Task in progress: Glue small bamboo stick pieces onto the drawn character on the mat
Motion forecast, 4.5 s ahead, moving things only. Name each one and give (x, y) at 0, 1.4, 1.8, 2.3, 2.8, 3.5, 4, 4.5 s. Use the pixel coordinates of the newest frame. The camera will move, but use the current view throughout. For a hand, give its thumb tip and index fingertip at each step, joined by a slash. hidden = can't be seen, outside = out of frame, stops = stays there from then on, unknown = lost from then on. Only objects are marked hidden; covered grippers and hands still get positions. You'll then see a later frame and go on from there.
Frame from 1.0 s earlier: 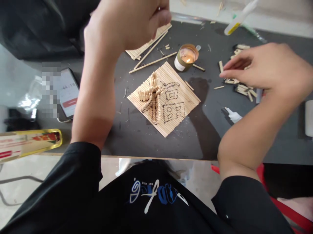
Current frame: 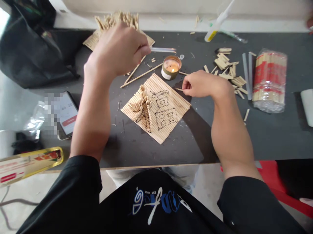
translucent hot glue stick: (163, 50) (160, 59) (160, 58) (160, 63) (164, 61) (162, 61) (163, 62) (165, 57)
short bamboo stick piece: (180, 90) (182, 61) (180, 63) (182, 63) stops
left hand: (147, 49)/(143, 60) (151, 57)/(149, 58) (150, 56)/(149, 55) (153, 61)/(152, 61) (158, 58)/(154, 64) (154, 58)/(152, 64) (152, 58)/(150, 63) (148, 59)/(144, 67)
right hand: (188, 92)/(185, 92) (188, 57)/(187, 62) (185, 61)/(184, 62) (187, 60)/(185, 62) (190, 58)/(185, 61) (192, 55)/(186, 63) stops

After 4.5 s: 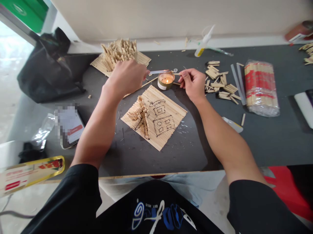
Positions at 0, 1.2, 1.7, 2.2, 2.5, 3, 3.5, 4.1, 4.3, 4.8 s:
translucent hot glue stick: (159, 72) (158, 77) (157, 76) (154, 76) (154, 76) (157, 72) (155, 74) (154, 70) (153, 71) (152, 73)
short bamboo stick piece: (177, 74) (174, 78) (174, 76) (174, 77) (174, 76) (175, 76) (176, 74) (175, 75) (174, 75) (171, 78)
left hand: (144, 74)/(142, 81) (146, 77)/(145, 82) (147, 74)/(141, 78) (146, 75)/(141, 77) (145, 76)/(143, 76) (148, 73)/(149, 71) (146, 73)/(147, 72) (142, 68)/(141, 67) (140, 67)/(141, 67) (142, 71)/(142, 71)

